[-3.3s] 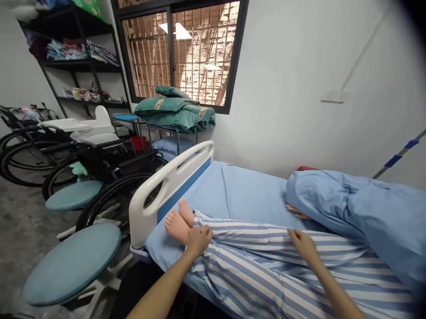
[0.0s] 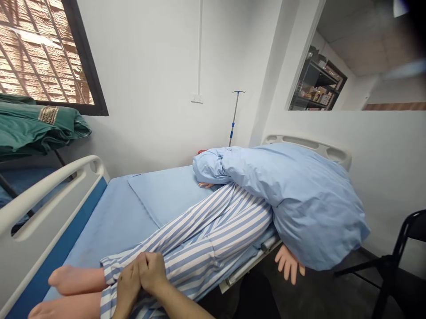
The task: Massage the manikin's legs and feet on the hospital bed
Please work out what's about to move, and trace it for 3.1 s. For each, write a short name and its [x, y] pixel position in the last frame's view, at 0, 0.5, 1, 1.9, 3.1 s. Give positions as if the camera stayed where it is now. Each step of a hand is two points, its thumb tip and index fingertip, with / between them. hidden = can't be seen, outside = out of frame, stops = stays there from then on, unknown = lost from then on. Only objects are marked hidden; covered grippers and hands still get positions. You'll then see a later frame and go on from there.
right hand: [143, 254]/[136, 266] [132, 261]/[125, 275] [133, 258]/[128, 275] [144, 259]/[143, 275] [157, 232]/[161, 247]

